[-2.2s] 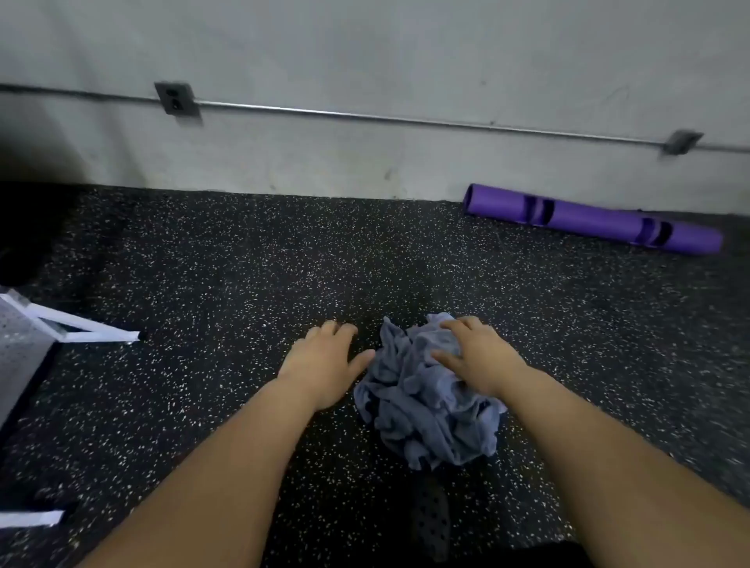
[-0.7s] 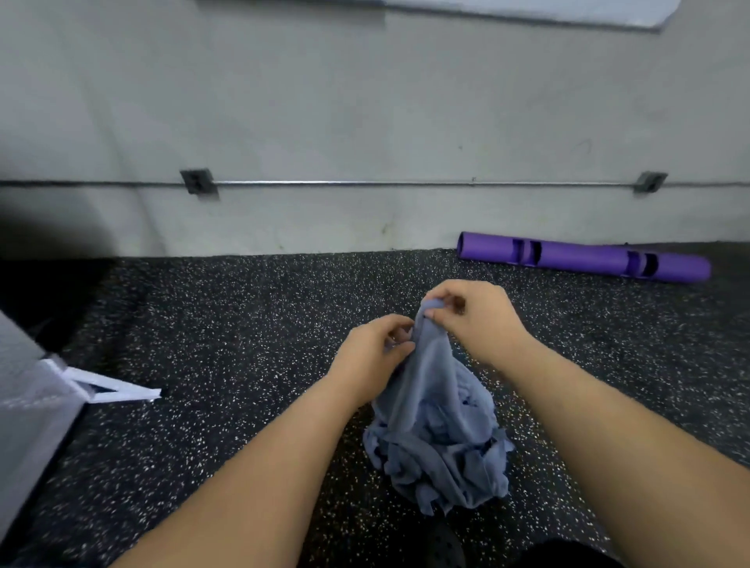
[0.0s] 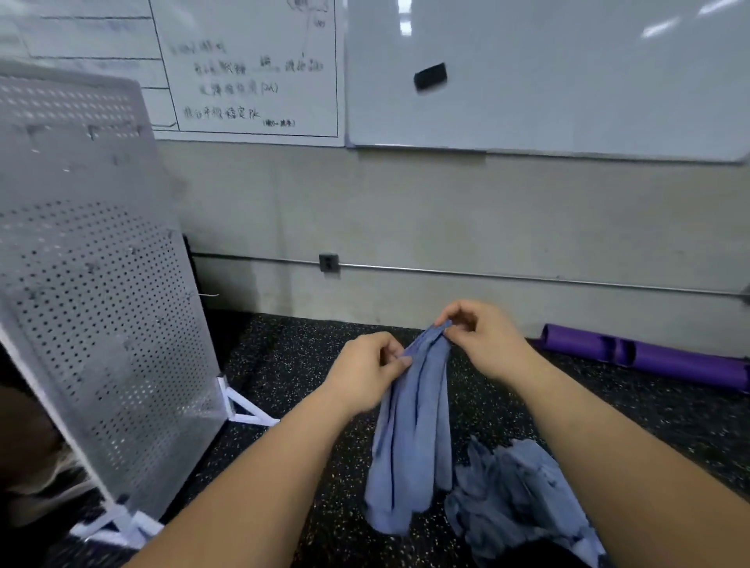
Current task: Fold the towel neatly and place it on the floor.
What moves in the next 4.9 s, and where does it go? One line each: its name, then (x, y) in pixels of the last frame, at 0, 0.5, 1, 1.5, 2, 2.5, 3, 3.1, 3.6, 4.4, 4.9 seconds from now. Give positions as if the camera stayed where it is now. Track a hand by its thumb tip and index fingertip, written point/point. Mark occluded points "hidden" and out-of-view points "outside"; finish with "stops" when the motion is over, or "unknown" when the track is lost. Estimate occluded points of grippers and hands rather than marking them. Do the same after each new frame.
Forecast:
blue towel: (411, 433) (381, 431) (409, 383) (429, 389) (438, 392) (444, 401) (433, 420) (429, 413) (418, 400) (433, 396) (434, 395)
left hand: (407, 359)/(400, 362) (376, 362)/(374, 370) (385, 342)/(384, 344) (398, 362)/(403, 354) (406, 363)/(400, 371) (395, 423)/(387, 415) (381, 382)/(374, 389) (385, 370)/(378, 379) (395, 352)/(393, 352) (427, 376)/(420, 360) (409, 361)/(404, 364)
right hand: (448, 335)/(438, 330) (387, 411)/(391, 405) (427, 375)/(429, 373) (462, 354)/(455, 352) (466, 363)/(460, 358) (495, 329)/(489, 335) (480, 358)/(481, 344) (467, 371)/(465, 350) (438, 363)/(427, 346) (437, 354)/(442, 345) (465, 361)/(459, 351)

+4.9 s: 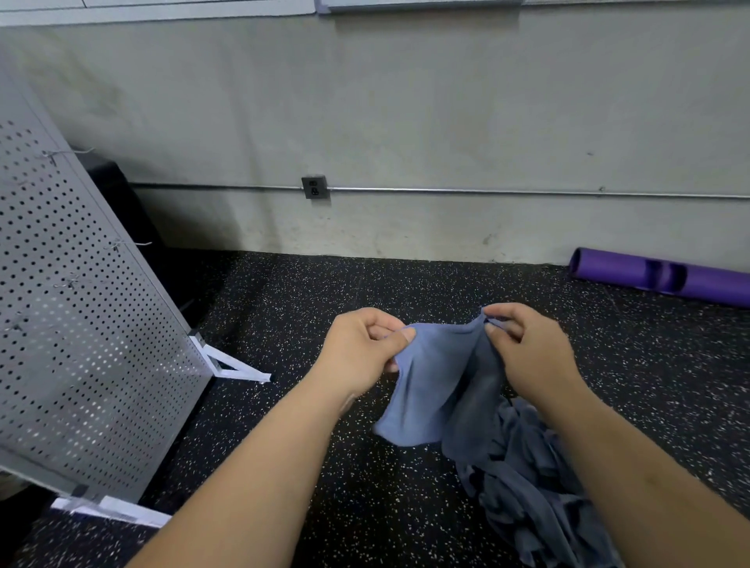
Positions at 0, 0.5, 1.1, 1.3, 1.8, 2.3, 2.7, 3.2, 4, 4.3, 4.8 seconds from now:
blue towel: (445, 384) (444, 410) (436, 397) (431, 400) (418, 405) (448, 383) (481, 364) (510, 378) (417, 356) (420, 367) (421, 356)
left hand: (408, 334)/(402, 337) (388, 326)/(386, 324) (416, 340)/(421, 338) (427, 336)/(427, 332) (427, 331)/(425, 324) (422, 366)/(412, 352) (456, 399)/(453, 380) (406, 364)/(401, 365) (330, 305)/(329, 304) (331, 317)/(330, 313) (325, 310)/(328, 308)
right hand: (491, 328)/(482, 314) (497, 312)/(497, 317) (444, 332)/(440, 323) (442, 331)/(438, 323) (437, 334)/(440, 316) (470, 307)/(464, 301) (516, 277)/(515, 269) (594, 283)/(589, 279) (523, 319)/(521, 314) (534, 314)/(526, 310) (536, 317)/(531, 313)

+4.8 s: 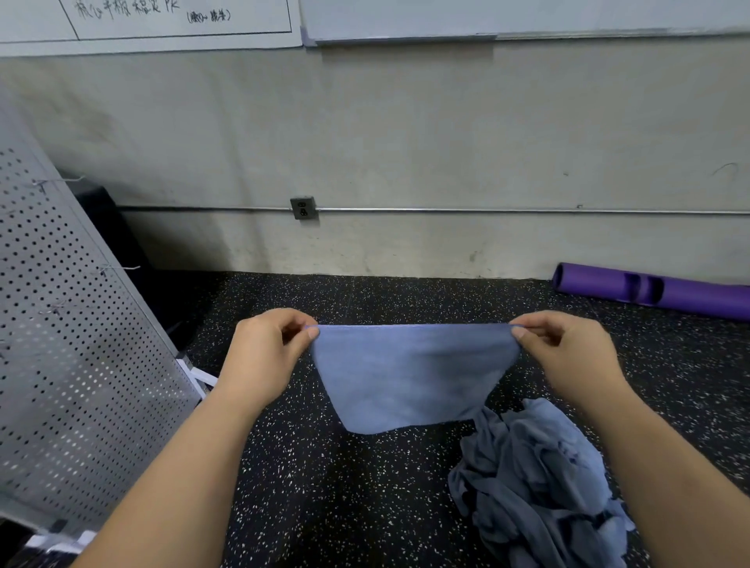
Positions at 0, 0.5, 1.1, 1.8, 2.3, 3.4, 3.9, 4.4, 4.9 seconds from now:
blue towel: (408, 374) (406, 383) (408, 359) (415, 384) (417, 412) (426, 402) (430, 385) (410, 390) (399, 377)
left hand: (313, 331)/(316, 329) (306, 320)/(308, 325) (308, 310)/(313, 325) (388, 331)/(385, 331) (413, 340)/(414, 334) (391, 359)/(391, 342) (376, 346)/(376, 343) (371, 346)/(368, 342) (353, 323)/(358, 304)
right hand: (516, 333)/(511, 329) (508, 328)/(505, 329) (513, 318)/(508, 318) (450, 327)/(450, 323) (425, 342)/(426, 334) (440, 339)/(440, 323) (466, 334)/(467, 322) (464, 344)/(466, 335) (458, 336)/(460, 327)

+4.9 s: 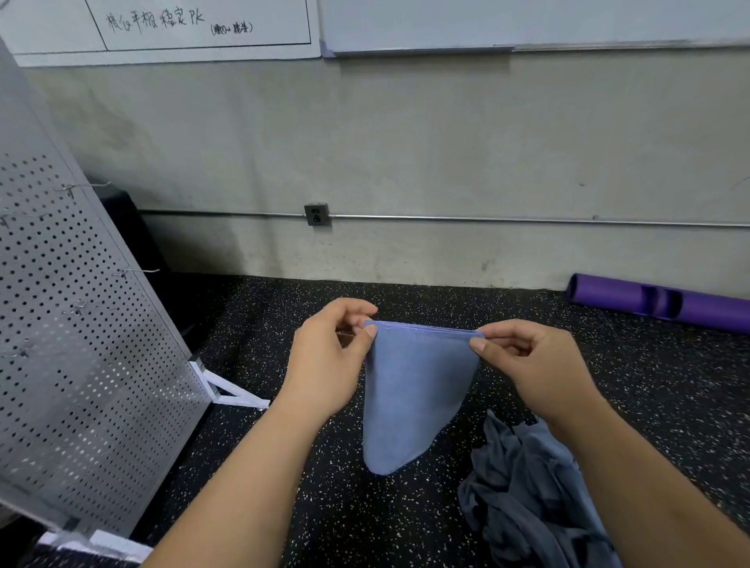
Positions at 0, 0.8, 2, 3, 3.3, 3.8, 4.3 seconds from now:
blue towel: (415, 386) (435, 433) (388, 364) (379, 362) (390, 351) (408, 356) (410, 355)
left hand: (369, 330)/(375, 312) (424, 367)/(426, 361) (281, 301)/(288, 300) (277, 298)/(284, 298) (277, 298)/(280, 298) (311, 311)/(304, 298) (312, 321)/(323, 315)
right hand: (475, 346)/(477, 338) (438, 368)/(442, 354) (483, 352)/(475, 347) (478, 388)/(480, 369) (502, 338)/(494, 321) (504, 344)/(494, 321) (506, 352)/(494, 341)

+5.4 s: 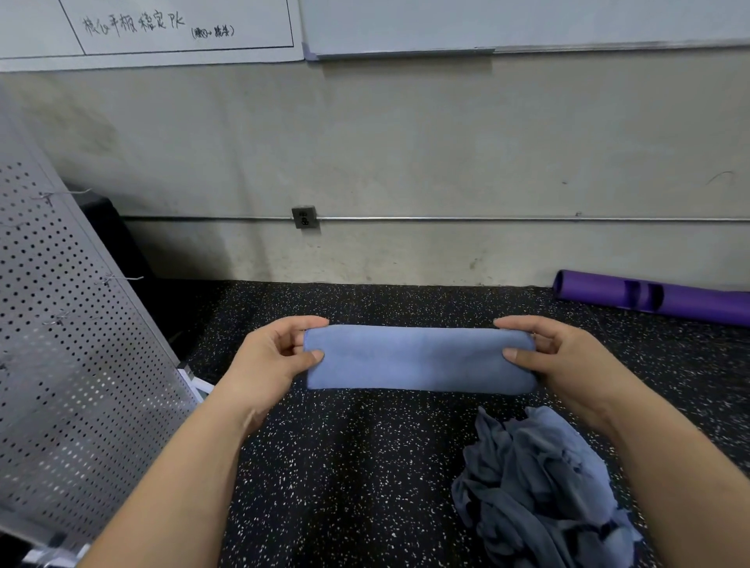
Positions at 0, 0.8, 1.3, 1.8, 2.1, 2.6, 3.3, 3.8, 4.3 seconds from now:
blue towel: (420, 358) (417, 354) (418, 354) (413, 354) (410, 354) (399, 391) (406, 396) (407, 390) (399, 403)
left hand: (322, 358)/(326, 325) (319, 350)/(325, 331) (313, 330)/(321, 339) (315, 348)/(308, 322) (313, 330)/(303, 310) (387, 339)/(378, 309) (400, 338)/(403, 331) (403, 344)/(410, 351) (396, 338)/(377, 327)
right hand: (506, 354)/(497, 324) (506, 349)/(499, 328) (510, 332)/(500, 336) (511, 357)/(501, 321) (509, 388)/(489, 346) (423, 393)/(419, 344) (424, 366)/(422, 343) (424, 361)/(431, 329) (424, 375)/(418, 332)

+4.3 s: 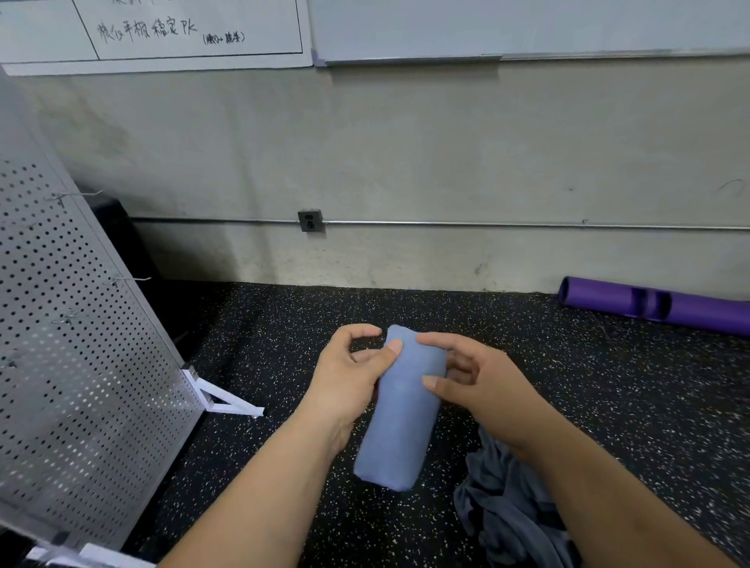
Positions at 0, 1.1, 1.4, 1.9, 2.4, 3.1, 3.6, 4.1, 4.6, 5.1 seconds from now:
blue towel: (402, 408) (420, 390) (431, 382) (413, 364) (399, 350) (260, 401) (187, 508) (171, 535) (170, 543) (177, 546)
left hand: (400, 343)/(381, 331) (415, 366)/(407, 340) (424, 398)/(411, 367) (409, 357)/(398, 351) (396, 360)/(388, 338) (260, 410)/(244, 390) (194, 551)/(166, 522) outside/(173, 559) outside/(185, 557) (257, 501)/(231, 483)
right hand: (428, 381)/(422, 337) (436, 368)/(432, 341) (452, 348)/(443, 328) (429, 360)/(427, 346) (422, 357)/(430, 323) (264, 411)/(266, 376) (208, 509)/(189, 486) (200, 527)/(181, 512) (200, 532)/(188, 519) (279, 497)/(273, 477)

